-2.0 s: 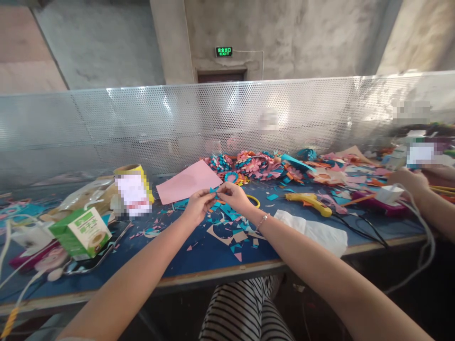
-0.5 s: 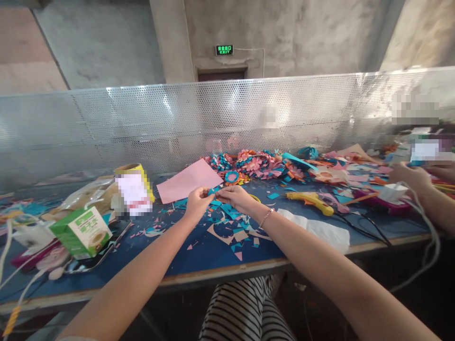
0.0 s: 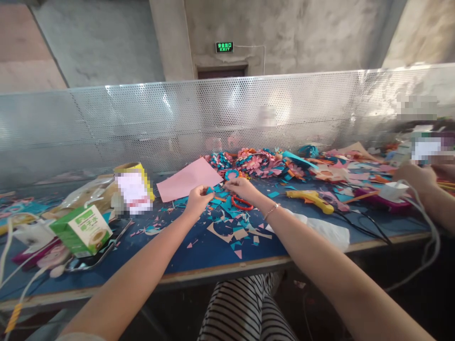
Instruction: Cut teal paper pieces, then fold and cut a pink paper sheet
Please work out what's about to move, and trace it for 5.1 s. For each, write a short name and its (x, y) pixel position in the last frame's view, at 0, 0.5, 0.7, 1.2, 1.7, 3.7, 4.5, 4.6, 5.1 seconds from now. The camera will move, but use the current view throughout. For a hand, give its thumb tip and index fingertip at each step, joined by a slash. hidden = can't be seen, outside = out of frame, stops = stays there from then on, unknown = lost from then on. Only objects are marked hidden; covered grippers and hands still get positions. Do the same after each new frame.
scissors with red and yellow handles: (242, 202) (240, 200) (240, 199) (236, 187) (229, 194) (254, 176) (256, 196) stops
left hand: (216, 195)/(214, 192) (214, 193)/(207, 188) (210, 192)/(206, 187) (207, 192)/(204, 189) (206, 184)/(201, 184) (207, 183)/(202, 184) (222, 199)/(216, 192) (221, 195)/(214, 190) (221, 195)/(217, 193)

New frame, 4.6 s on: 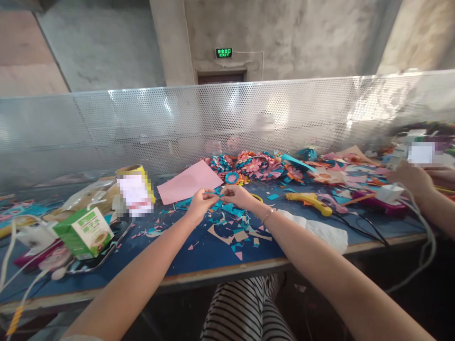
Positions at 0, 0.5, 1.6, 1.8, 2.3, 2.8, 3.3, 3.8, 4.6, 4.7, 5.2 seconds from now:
right hand: (219, 199)/(221, 197) (219, 197)/(219, 194) (220, 192)/(220, 194) (220, 193)/(218, 195) (219, 193)/(216, 194) (218, 191)/(216, 192) (219, 192)/(217, 193) (219, 193)/(218, 185) (219, 191)/(219, 185) (219, 192)/(218, 187) (220, 192)/(218, 195)

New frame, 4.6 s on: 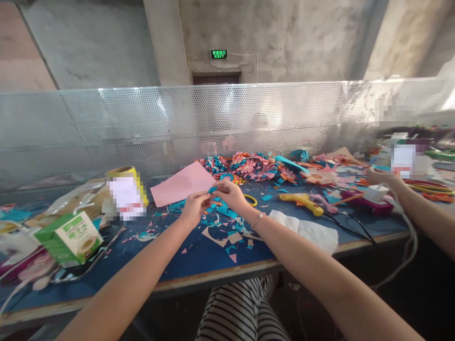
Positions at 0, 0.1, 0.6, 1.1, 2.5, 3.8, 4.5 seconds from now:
small teal paper piece: (212, 189) (211, 191) (211, 192) (211, 192) (211, 193) hidden (173, 202)
left hand: (212, 195)/(213, 194) (211, 195)/(212, 194) (212, 192)/(211, 196) (213, 194)/(212, 196) (215, 195)/(213, 200) (177, 204)/(181, 203) (174, 204)/(173, 206)
right hand: (213, 193)/(213, 187) (213, 194)/(212, 189) (214, 195)/(213, 198) (215, 194)/(211, 198) (211, 197)/(214, 187) (222, 208)/(227, 204) (229, 201)/(228, 195)

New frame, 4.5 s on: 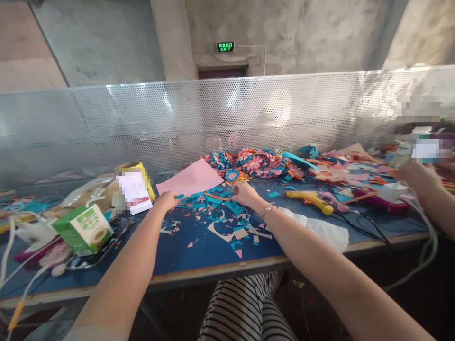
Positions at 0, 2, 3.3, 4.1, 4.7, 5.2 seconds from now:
small teal paper piece: (179, 197) hidden (172, 190) hidden hidden hidden
pink paper sheet: (190, 179) (174, 158) (178, 177) stops
left hand: (180, 199)/(179, 201) (169, 175)/(176, 173) (178, 193)/(175, 186) (147, 212)/(153, 210) (151, 242)/(157, 227) (230, 240)/(245, 219)
right hand: (234, 197)/(234, 191) (228, 194)/(222, 196) (225, 202)/(220, 204) (227, 205)/(221, 208) unknown

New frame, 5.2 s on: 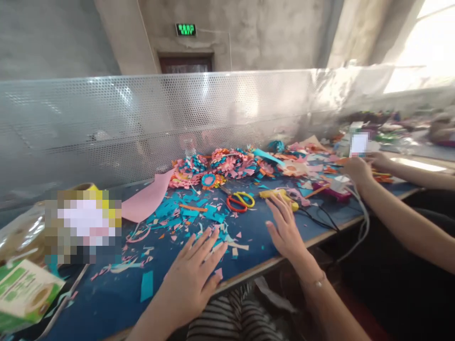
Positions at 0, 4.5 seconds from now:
scissors with red and yellow handles: (237, 199) (231, 188)
left hand: (210, 269)/(224, 243) (158, 196)/(159, 196)
right hand: (264, 228)/(254, 207) (228, 191)/(233, 184)

